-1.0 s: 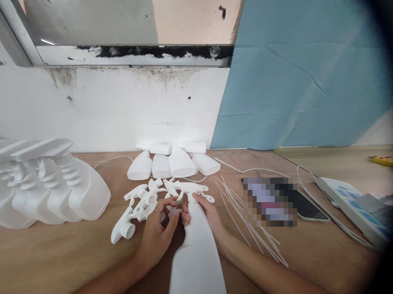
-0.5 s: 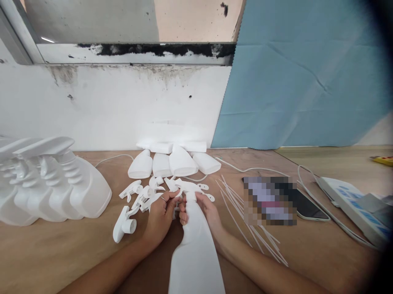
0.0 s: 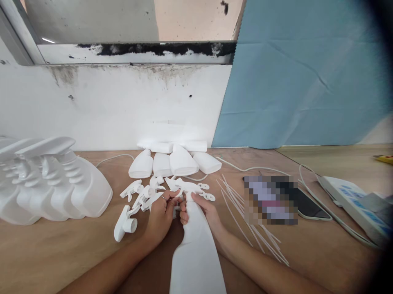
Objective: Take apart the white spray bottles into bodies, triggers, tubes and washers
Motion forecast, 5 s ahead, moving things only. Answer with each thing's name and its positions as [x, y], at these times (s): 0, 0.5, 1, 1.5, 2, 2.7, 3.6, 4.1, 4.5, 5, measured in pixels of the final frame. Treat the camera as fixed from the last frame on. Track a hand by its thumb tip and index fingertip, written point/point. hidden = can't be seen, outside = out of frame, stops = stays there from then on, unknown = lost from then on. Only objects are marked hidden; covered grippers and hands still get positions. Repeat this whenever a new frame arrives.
white spray bottle with trigger head: [196, 243] [196, 243] [197, 244] [197, 244] [197, 244] [199, 244] [202, 246] [164, 203] [111, 183] [102, 175]
left hand: [179, 196]/[182, 197] [179, 196]/[182, 197] [180, 196]/[183, 199] [179, 196]/[183, 199] [179, 196]/[182, 199] [179, 199]/[183, 198] [187, 234]/[188, 222] [144, 234]/[139, 215] [109, 203]/[100, 197] [111, 196]/[95, 192]
right hand: [192, 191]/[184, 204] [195, 189]/[184, 201] [196, 188]/[183, 200] [196, 188]/[183, 201] [194, 192]/[186, 199] [193, 190]/[188, 203] [201, 192]/[197, 200] [224, 191]/[207, 173] [218, 200]/[212, 195] [212, 205]/[207, 201]

